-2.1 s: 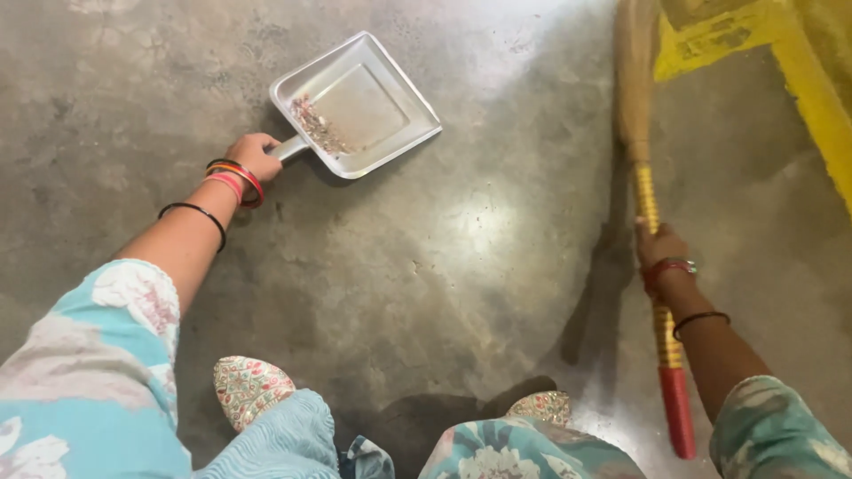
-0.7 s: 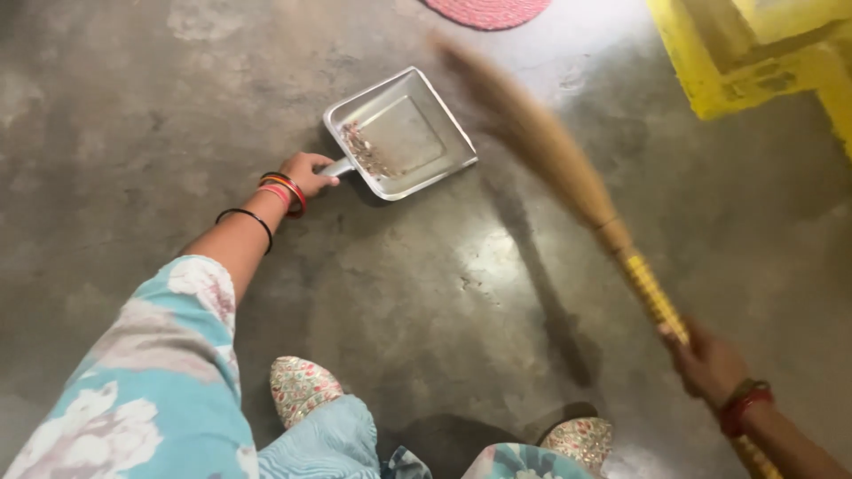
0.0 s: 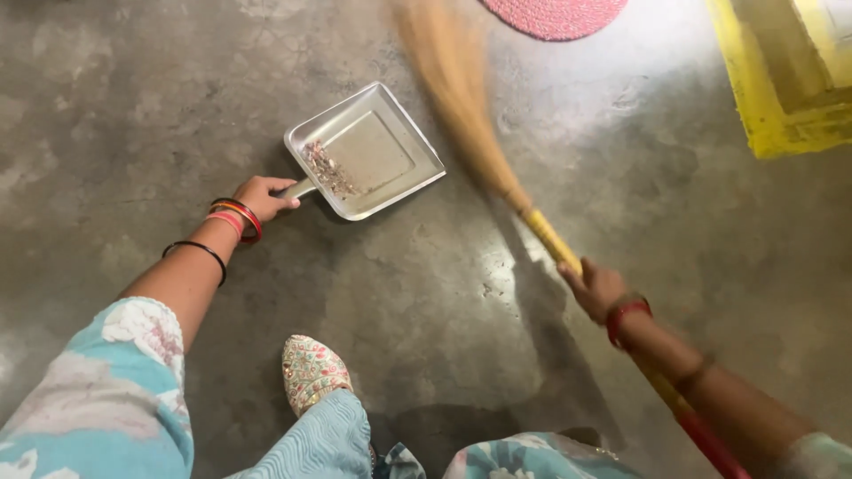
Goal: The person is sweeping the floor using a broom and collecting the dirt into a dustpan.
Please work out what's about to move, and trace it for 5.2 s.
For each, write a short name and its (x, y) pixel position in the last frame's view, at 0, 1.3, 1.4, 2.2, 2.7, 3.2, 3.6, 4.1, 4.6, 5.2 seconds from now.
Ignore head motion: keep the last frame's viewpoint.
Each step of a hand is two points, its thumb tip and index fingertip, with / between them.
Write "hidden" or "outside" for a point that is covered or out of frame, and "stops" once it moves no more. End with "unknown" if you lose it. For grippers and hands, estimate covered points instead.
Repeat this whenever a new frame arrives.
metal dustpan: (363, 153) (267, 151) (225, 146) (224, 92) (260, 90) (245, 117) (274, 148) (296, 144) (266, 150) (247, 160)
grass broom with yellow and red handle: (516, 200) (536, 266) (518, 301) (401, 329) (494, 192) (551, 245) (539, 227) (549, 229) (527, 221) (497, 218)
left hand: (297, 202)/(295, 182) (197, 237)/(189, 213) (162, 245)/(148, 220) (175, 189)/(168, 163) (206, 184)/(199, 160) (187, 218)/(177, 193) (231, 241)/(216, 219) (252, 234)/(243, 222) (234, 243)/(223, 231) (217, 255)/(205, 243)
right hand: (566, 265)/(583, 269) (590, 335)/(603, 328) (585, 352)/(597, 336) (484, 337)/(492, 311) (541, 257)/(563, 256) (614, 301)/(635, 285) (602, 284)/(626, 278) (610, 286)/(634, 279) (592, 275)/(612, 267) (558, 269)/(583, 265)

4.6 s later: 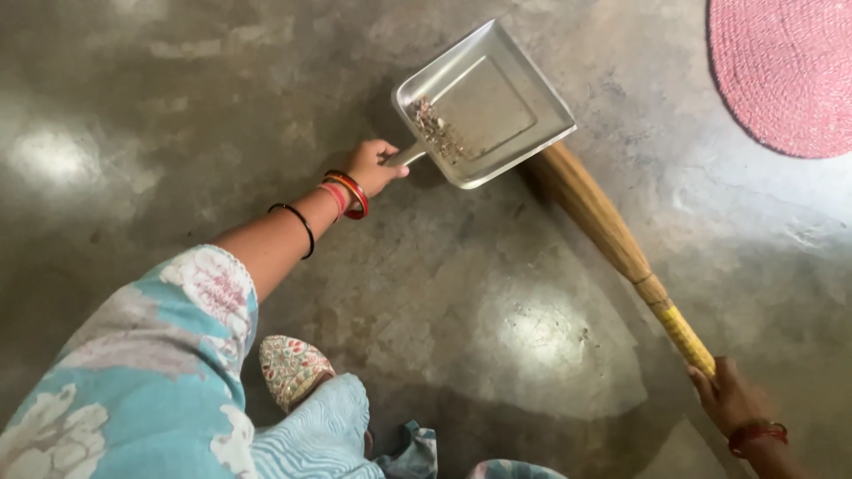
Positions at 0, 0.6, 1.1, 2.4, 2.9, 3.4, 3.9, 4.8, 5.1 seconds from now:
metal dustpan: (479, 108) (460, 109) (456, 40) (283, 14) (309, 75) (323, 89) (343, 101) (340, 99) (336, 102)
grass broom with yellow and red handle: (648, 289) (624, 271) (612, 283) (435, 146) (440, 149) (441, 147) (452, 142) (472, 131) (482, 132)
left hand: (407, 169)/(402, 155) (390, 172)/(383, 158) (379, 115)/(373, 99) (254, 105)/(246, 99) (275, 147)/(264, 141) (288, 158)/(280, 152) (313, 173)/(306, 169) (312, 171)/(298, 163) (357, 217)/(356, 174)
right hand: (693, 371)/(716, 375) (665, 348)/(690, 357) (660, 358)/(683, 358) (464, 208)/(486, 218) (461, 215)/(485, 221) (460, 214)/(488, 220) (470, 209)/(494, 217) (475, 197)/(491, 222) (479, 201)/(490, 225)

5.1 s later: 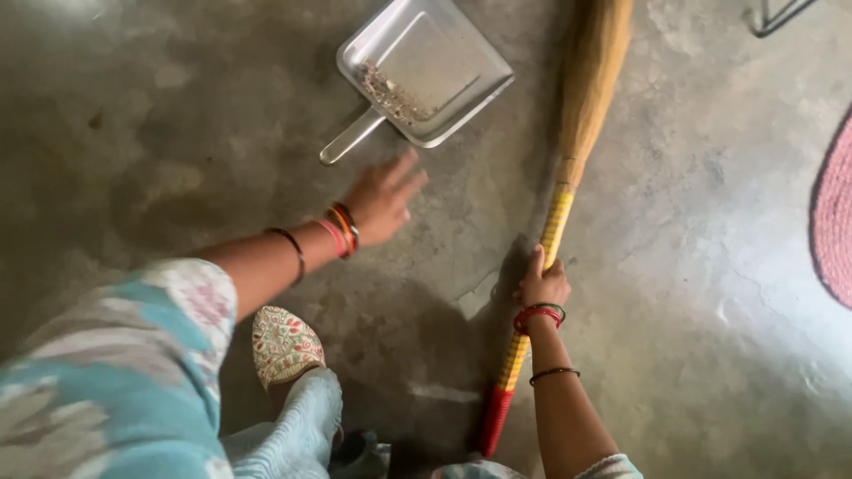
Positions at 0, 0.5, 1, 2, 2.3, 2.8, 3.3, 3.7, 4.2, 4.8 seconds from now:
metal dustpan: (422, 71) (422, 71) (422, 71) (422, 71) (422, 71) (422, 71) (417, 67) (315, 44) (161, 73) (213, 50)
grass broom with yellow and red handle: (570, 173) (564, 177) (565, 171) (565, 176) (570, 173) (566, 175) (563, 171) (558, 175) (313, 271) (431, 240)
left hand: (404, 214)/(422, 170) (451, 286)/(447, 192) (451, 287)/(448, 191) (437, 255)/(444, 186) (464, 219)/(451, 178) (419, 143)/(414, 114) (381, 142)/(368, 143) (291, 139)/(252, 148) (55, 129)/(24, 132) (149, 119)/(120, 146)
right hand: (537, 245)/(536, 270) (537, 248)/(537, 274) (538, 246)/(545, 267) (536, 249)/(536, 270) (541, 246)/(540, 268) (538, 246)/(536, 269) (535, 242)/(532, 269) (532, 243)/(533, 267) (374, 338)/(400, 326) (449, 319)/(471, 329)

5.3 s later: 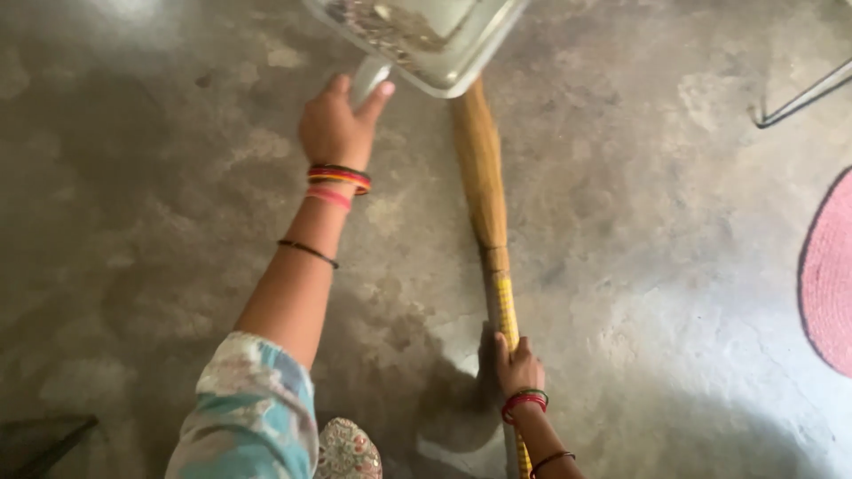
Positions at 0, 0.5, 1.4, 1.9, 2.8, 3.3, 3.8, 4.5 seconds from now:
metal dustpan: (419, 24) (498, 72) (418, 107) (418, 105) (424, 109) (421, 106) (292, 11) (364, 8)
grass broom with yellow and red handle: (495, 259) (514, 258) (514, 262) (507, 263) (511, 262) (513, 263) (482, 259) (421, 164)
left hand: (393, 84)/(354, 96) (448, 143)/(422, 148) (393, 173)/(370, 180) (391, 177)/(366, 184) (393, 177)/(368, 185) (391, 175)/(367, 185) (313, 106)/(294, 128) (364, 110)/(340, 131)
right hand: (499, 336)/(516, 350) (507, 333)/(523, 350) (504, 334)/(516, 355) (500, 335)/(514, 352) (503, 335)/(513, 353) (505, 335)/(514, 354) (478, 340)/(494, 351) (446, 237)/(468, 246)

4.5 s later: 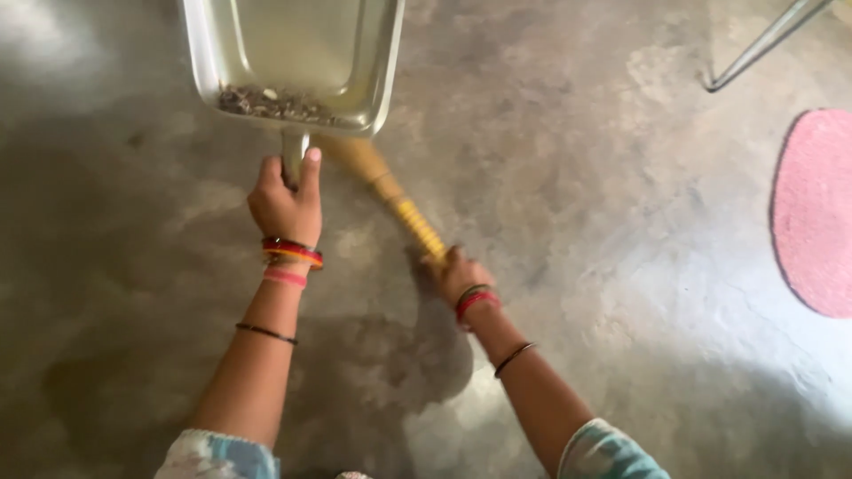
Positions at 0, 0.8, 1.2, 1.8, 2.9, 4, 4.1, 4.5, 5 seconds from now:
metal dustpan: (296, 47) (527, 180) (566, 220) (581, 213) (487, 236) (403, 277) (401, 280) (304, 215) (399, 217)
grass broom with yellow and red handle: (387, 189) (712, 284) (788, 294) (710, 331) (700, 374) (555, 371) (579, 368) (596, 443) (620, 327)
left hand: (315, 152)/(295, 177) (474, 241)/(441, 240) (520, 259)/(492, 249) (540, 244)/(525, 227) (434, 275)/(417, 247) (344, 330)/(326, 303) (336, 337)/(318, 311) (239, 326)/(210, 327) (341, 297)/(317, 292)
right hand: (426, 259)/(451, 262) (727, 363)/(747, 383) (775, 358)/(787, 379) (750, 421)/(758, 425) (696, 448)/(698, 463) (618, 460)/(614, 440) (634, 455)/(635, 439) outside/(660, 475) (673, 399)/(686, 391)

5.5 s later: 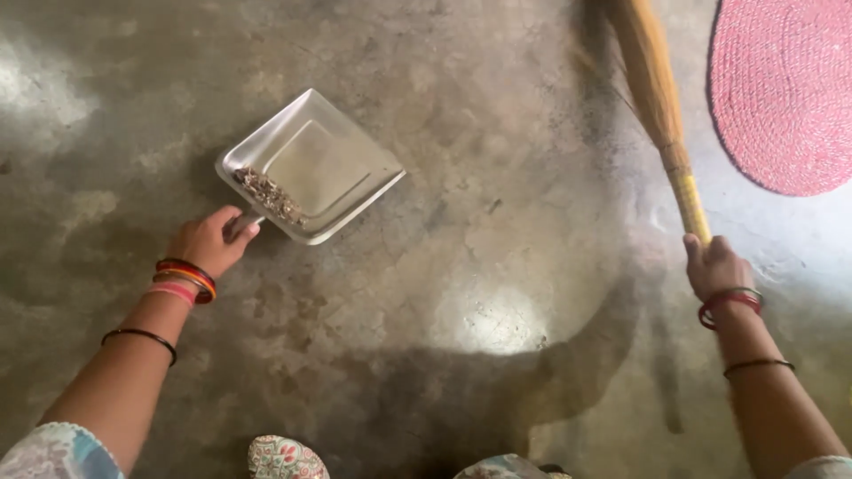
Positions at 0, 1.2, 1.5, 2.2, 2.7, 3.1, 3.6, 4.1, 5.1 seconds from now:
metal dustpan: (309, 169) (201, 234) (207, 217) (198, 173) (170, 180) (60, 177) outside outside outside
grass broom with yellow and red handle: (675, 160) (405, 279) (573, 135) (428, 80) (480, 62) (324, 72) outside (284, 24) (288, 40)
left hand: (256, 228)/(238, 221) (160, 297)/(145, 284) (154, 291)/(139, 277) (169, 244)/(157, 241) (150, 250)/(145, 250) (81, 248)/(75, 251) outside outside outside
right hand: (682, 236)/(698, 259) (474, 347)/(481, 349) (586, 223)/(597, 239) (478, 151)/(492, 129) (506, 153)/(523, 133) (356, 137)/(377, 137) (209, 48)/(224, 17) (372, 108)/(370, 57) (335, 114)/(352, 99)

